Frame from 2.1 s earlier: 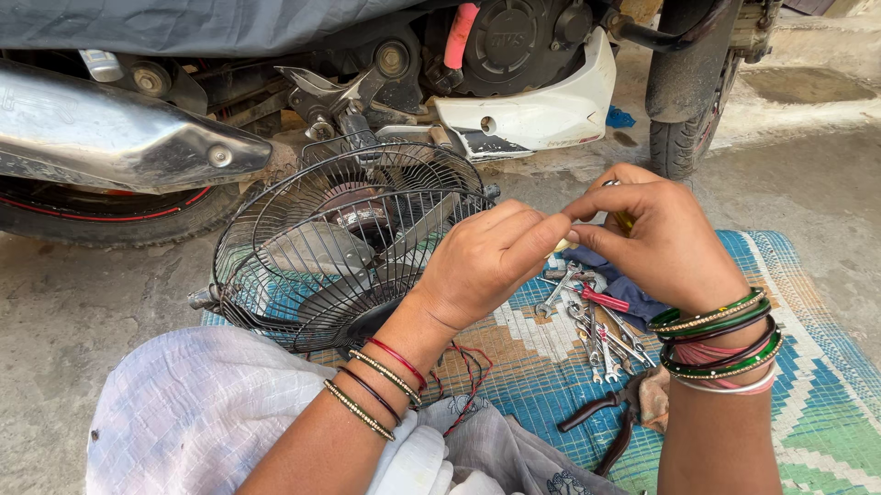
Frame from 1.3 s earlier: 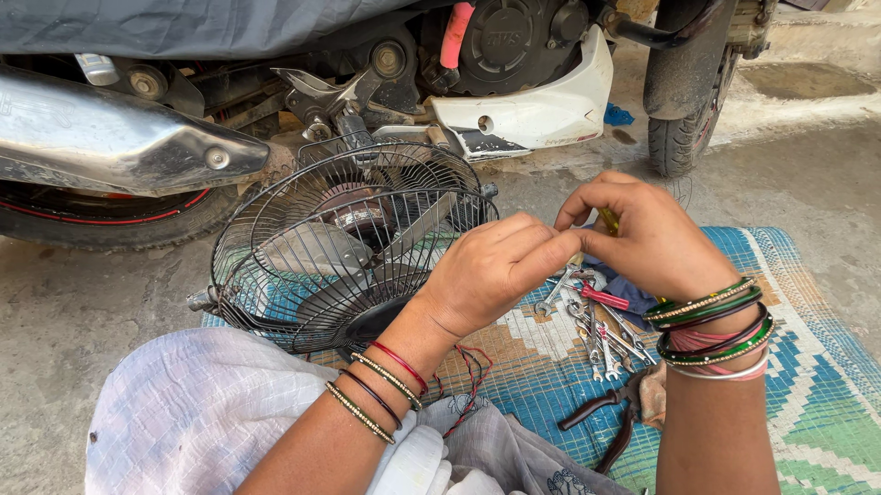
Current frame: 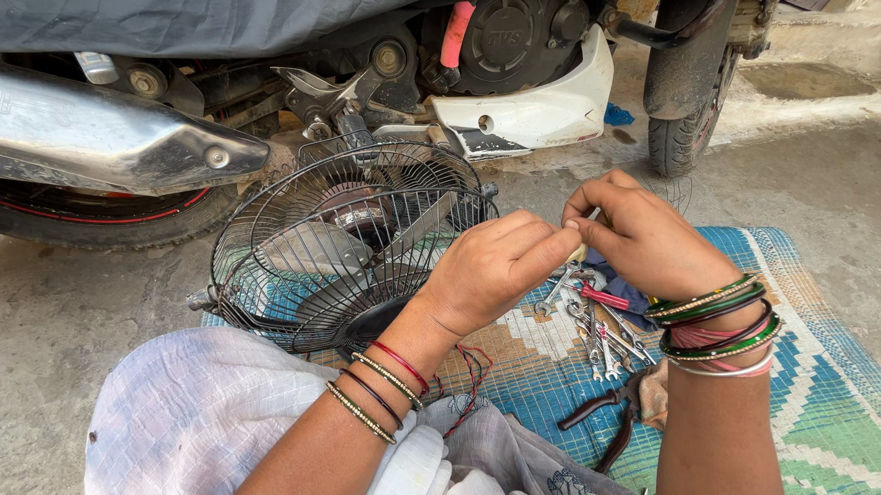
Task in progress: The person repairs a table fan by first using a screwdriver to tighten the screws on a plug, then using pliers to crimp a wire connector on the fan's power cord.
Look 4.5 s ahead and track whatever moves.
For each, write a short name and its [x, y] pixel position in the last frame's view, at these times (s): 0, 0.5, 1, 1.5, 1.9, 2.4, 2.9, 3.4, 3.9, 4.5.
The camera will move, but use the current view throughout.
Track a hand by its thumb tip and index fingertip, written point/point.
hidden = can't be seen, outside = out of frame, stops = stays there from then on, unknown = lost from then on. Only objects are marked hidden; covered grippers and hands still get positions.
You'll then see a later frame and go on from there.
cream two-pin plug with red and black cord: [578, 252] [583, 259] [580, 252] [575, 249] [559, 243] [555, 238] [549, 229] [540, 217] [550, 234] [558, 247]
yellow tester screwdriver: [614, 220] [615, 219] [620, 216] [628, 221] [620, 226] [622, 220] [619, 212] [632, 221] [654, 191] [644, 194]
left hand: [549, 260]/[575, 236] [557, 271]/[580, 251] [551, 260]/[577, 238] [553, 257]/[576, 233] [547, 263]/[556, 214] [546, 255]/[543, 195] [549, 240]/[530, 188] [542, 227]/[500, 184] [546, 238]/[509, 207] [554, 250]/[519, 218]
right hand: [577, 229]/[572, 219] [583, 239]/[578, 230] [579, 231]/[573, 219] [586, 240]/[574, 224] [578, 246]/[569, 228] [577, 244]/[567, 228] [570, 231]/[558, 216] [616, 180]/[603, 149] [668, 158]/[689, 134] [650, 160]/[676, 138]

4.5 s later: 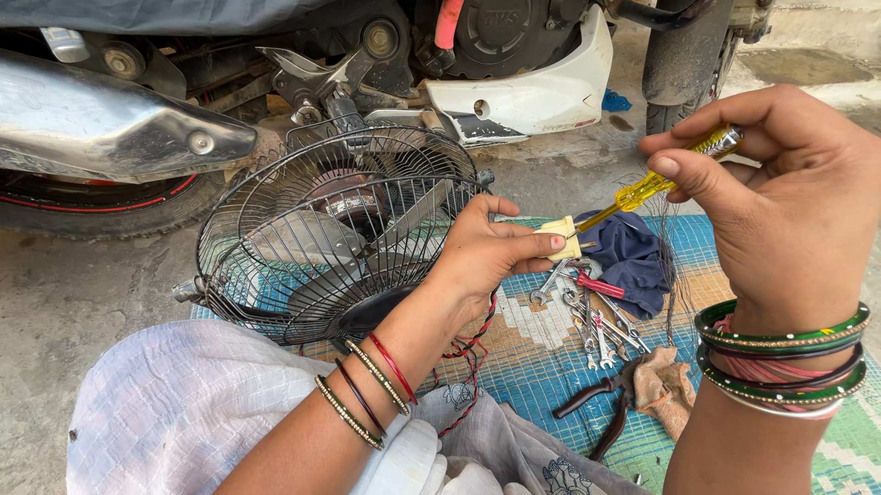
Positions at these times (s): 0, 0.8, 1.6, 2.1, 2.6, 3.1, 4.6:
cream two-pin plug with red and black cord: [559, 238] [554, 235] [545, 227] stops
yellow tester screwdriver: [652, 183] [640, 181] [618, 182] [612, 169] [636, 176] [617, 184] [602, 188]
left hand: [555, 241]/[519, 208] [544, 236]/[516, 212] [538, 227]/[509, 205] stops
right hand: [660, 147]/[689, 123] [641, 148]/[665, 127] [613, 164]/[632, 138] [612, 154]/[630, 129] [653, 162]/[666, 133] [632, 175]/[641, 147] [617, 177]/[629, 151]

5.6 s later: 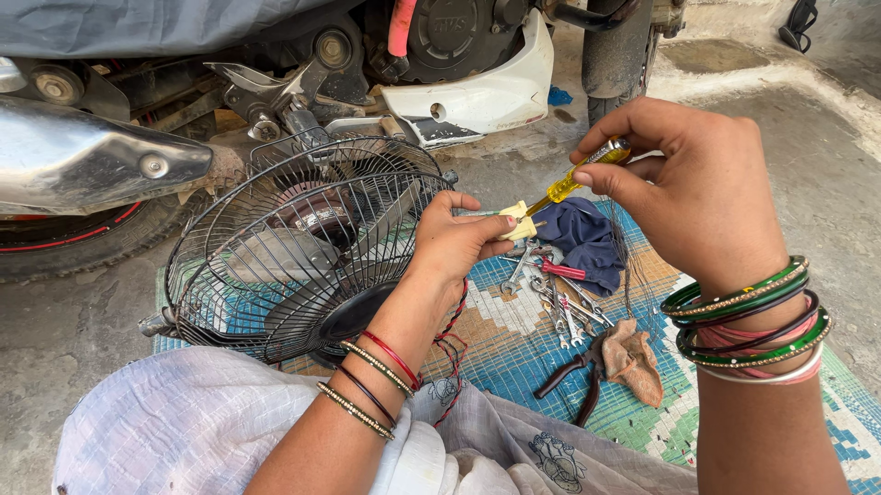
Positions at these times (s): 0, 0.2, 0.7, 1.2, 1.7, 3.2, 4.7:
right hand: [582, 171]/[591, 146] [585, 173]/[592, 148] [582, 176]/[587, 149] [574, 171]/[590, 151] [547, 159]/[579, 160] [559, 183]/[596, 170] [549, 193]/[575, 150]

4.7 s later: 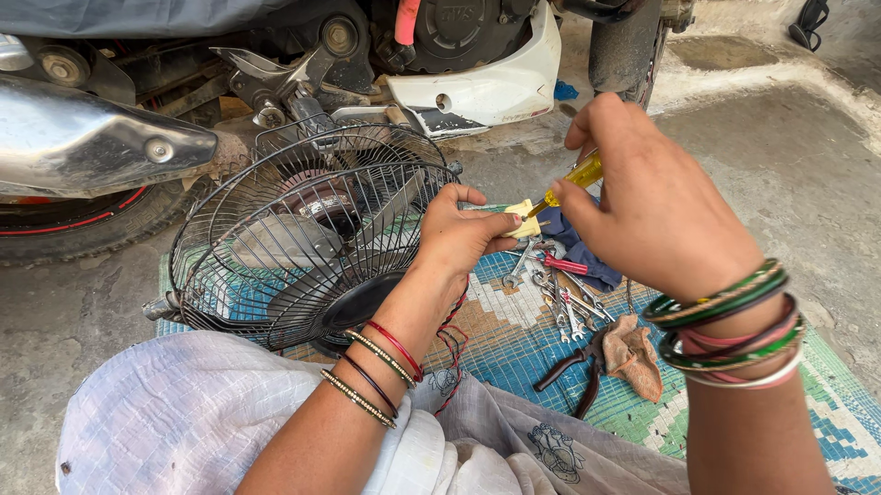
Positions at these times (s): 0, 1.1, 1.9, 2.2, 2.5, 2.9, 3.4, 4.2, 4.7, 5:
right hand: [557, 185]/[585, 142] [557, 149]/[594, 149] [595, 185]/[556, 141] [553, 163]/[592, 146] [552, 151]/[595, 145] [560, 154]/[609, 168] [583, 173]/[565, 128] [572, 171]/[579, 143] [555, 174]/[567, 133] [559, 182]/[579, 161]

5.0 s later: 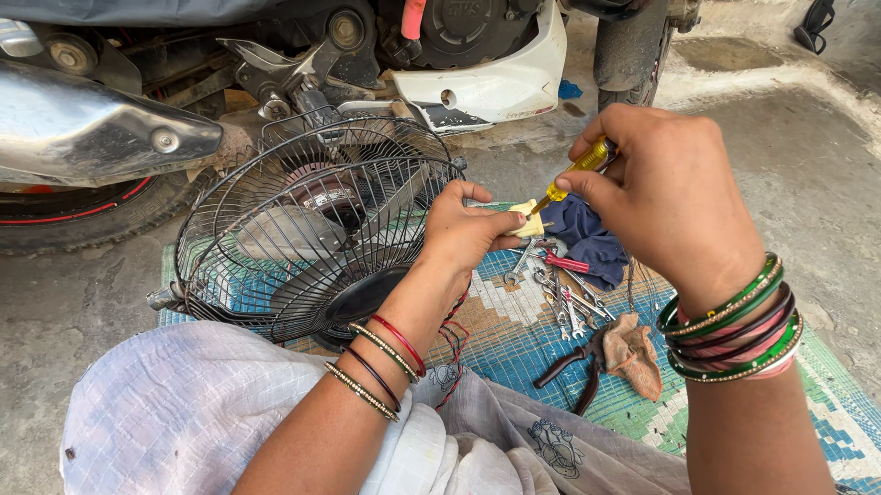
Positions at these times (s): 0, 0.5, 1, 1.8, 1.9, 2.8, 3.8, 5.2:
right hand: [565, 178]/[585, 157] [571, 170]/[593, 149] [575, 181]/[585, 159] [573, 182]/[578, 158] [562, 175]/[581, 156] [583, 167]/[598, 148] [578, 195]/[584, 168] [576, 198]/[577, 179]

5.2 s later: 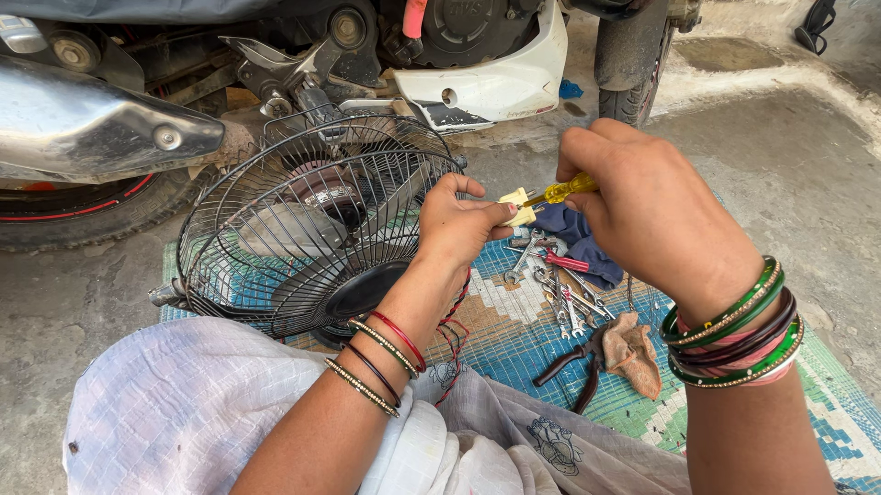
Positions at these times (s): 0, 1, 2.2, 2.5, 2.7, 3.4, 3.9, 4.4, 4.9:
yellow tester screwdriver: [566, 188] [567, 185] [581, 180] [579, 175] [580, 173] [579, 172] [574, 173] stops
right hand: [575, 194]/[576, 175] [555, 193]/[566, 171] [576, 164]/[591, 155] [589, 182]/[584, 155] [596, 180]/[585, 149] [588, 181]/[590, 148] [582, 184]/[578, 154] [596, 185]/[575, 161] [596, 186]/[577, 161]

